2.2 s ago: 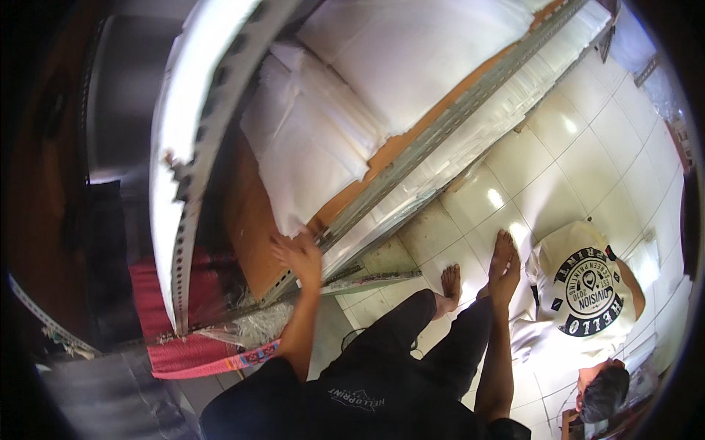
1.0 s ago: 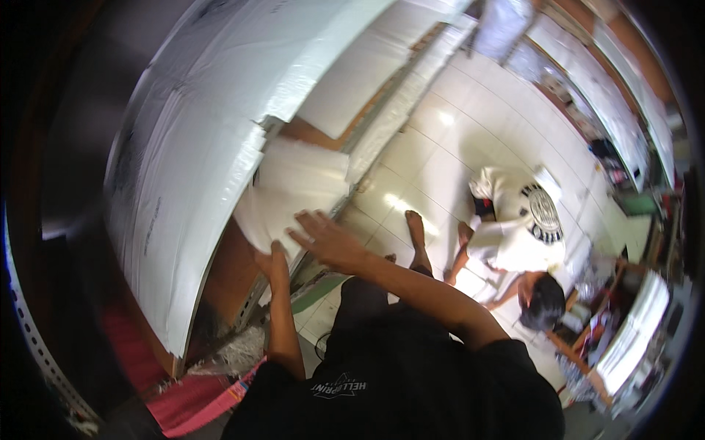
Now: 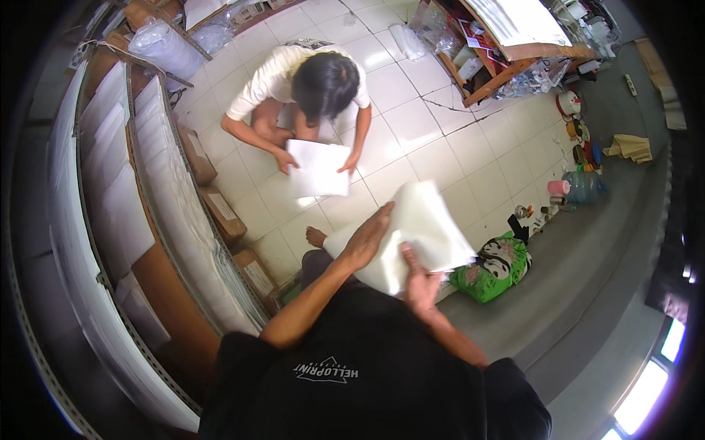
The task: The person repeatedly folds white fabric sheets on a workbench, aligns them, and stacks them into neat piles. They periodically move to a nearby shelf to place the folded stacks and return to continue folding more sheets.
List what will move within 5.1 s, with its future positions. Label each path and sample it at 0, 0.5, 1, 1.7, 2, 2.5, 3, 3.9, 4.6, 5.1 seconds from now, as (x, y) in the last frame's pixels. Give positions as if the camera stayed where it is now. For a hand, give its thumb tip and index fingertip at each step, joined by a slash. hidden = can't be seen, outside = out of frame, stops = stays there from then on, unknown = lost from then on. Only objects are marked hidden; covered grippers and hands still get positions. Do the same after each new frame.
stack of white fabric sheets: (410, 236) (582, 209) (610, 175) (630, 119) (621, 66) (590, 19) (556, 20) (559, 6) (561, 4) outside
left hand: (383, 220)/(386, 205) (567, 189)/(562, 144) (617, 162)/(615, 152) (609, 120)/(598, 119) (597, 61)/(607, 73) (563, 7)/(566, 13) (551, 19)/(539, 16) (565, 18)/(548, 4) (561, 21)/(550, 14) (559, 0)/outside
right hand: (403, 245)/(414, 235) (587, 213)/(586, 212) (626, 184)/(627, 189) (644, 107)/(644, 109) (640, 67)/(641, 69) (602, 14)/(601, 15) (571, 28)/(568, 28) (571, 12)/(567, 8) (573, 0)/outside unknown

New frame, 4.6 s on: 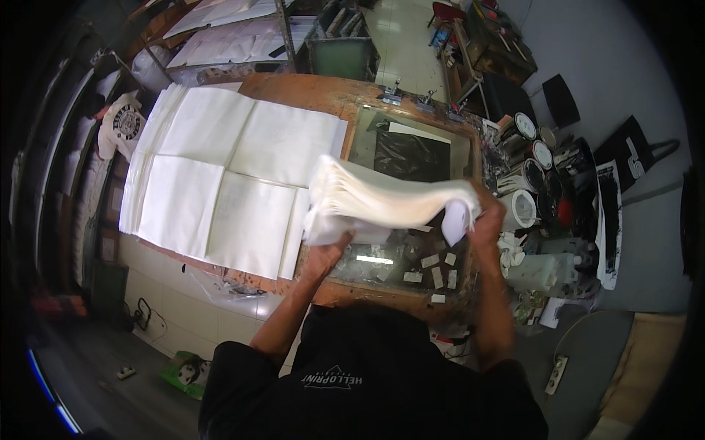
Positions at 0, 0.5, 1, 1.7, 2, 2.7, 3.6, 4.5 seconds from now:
stack of white fabric sheets: (388, 200) (453, 142) (432, 75) (461, 78) (453, 170) (401, 225) (395, 186) (390, 215)
left hand: (355, 238)/(342, 215) (264, 196)/(242, 190) (458, 204)/(405, 157) (397, 198)/(394, 189) (337, 187)/(389, 179) (356, 221)/(330, 194) (354, 212)/(309, 185) (355, 224)/(322, 188)
right hand: (462, 199)/(467, 181) (507, 75)/(494, 46) (508, 8)/outside (537, 2)/outside (550, 130)/(552, 108) (446, 232)/(451, 225) (457, 221)/(460, 218) (442, 218)/(450, 215)

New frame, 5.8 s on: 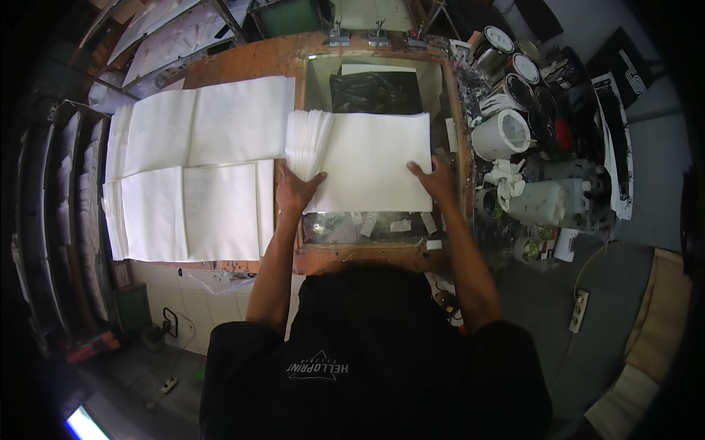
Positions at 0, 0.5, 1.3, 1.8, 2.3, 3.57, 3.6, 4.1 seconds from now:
stack of white fabric sheets: (361, 161) (364, 128) (367, 141) (364, 167) (360, 173) (347, 148) (349, 154) (339, 153)
left hand: (323, 177)/(279, 160) (321, 173)/(272, 168) (320, 172)/(288, 164) (369, 174)/(345, 148) (339, 152)/(329, 132) (359, 191)/(306, 166) (360, 194)/(309, 166) (369, 190)/(313, 161)
right hand: (414, 165)/(423, 160) (433, 163)/(440, 153) (429, 162)/(433, 159) (415, 180)/(420, 179) (408, 185)/(411, 182) (354, 189)/(373, 160) (355, 197)/(372, 163) (320, 172)/(318, 90)

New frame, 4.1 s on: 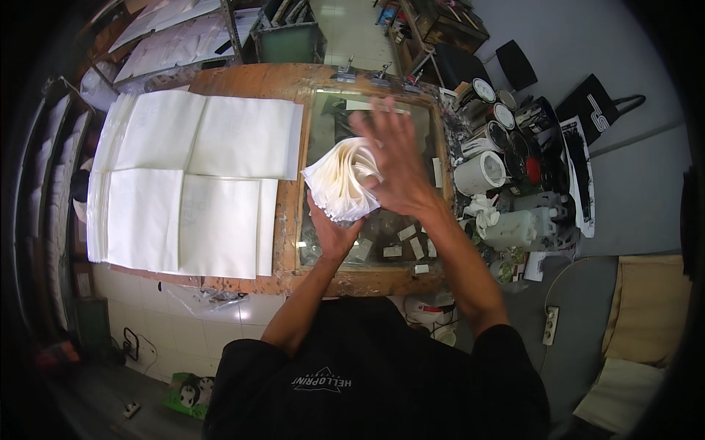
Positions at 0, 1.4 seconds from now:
stack of white fabric sheets: (344, 179) (345, 201)
left hand: (369, 214)/(318, 185) (329, 214)/(289, 196)
right hand: (356, 187)/(356, 116) (378, 203)/(393, 189)

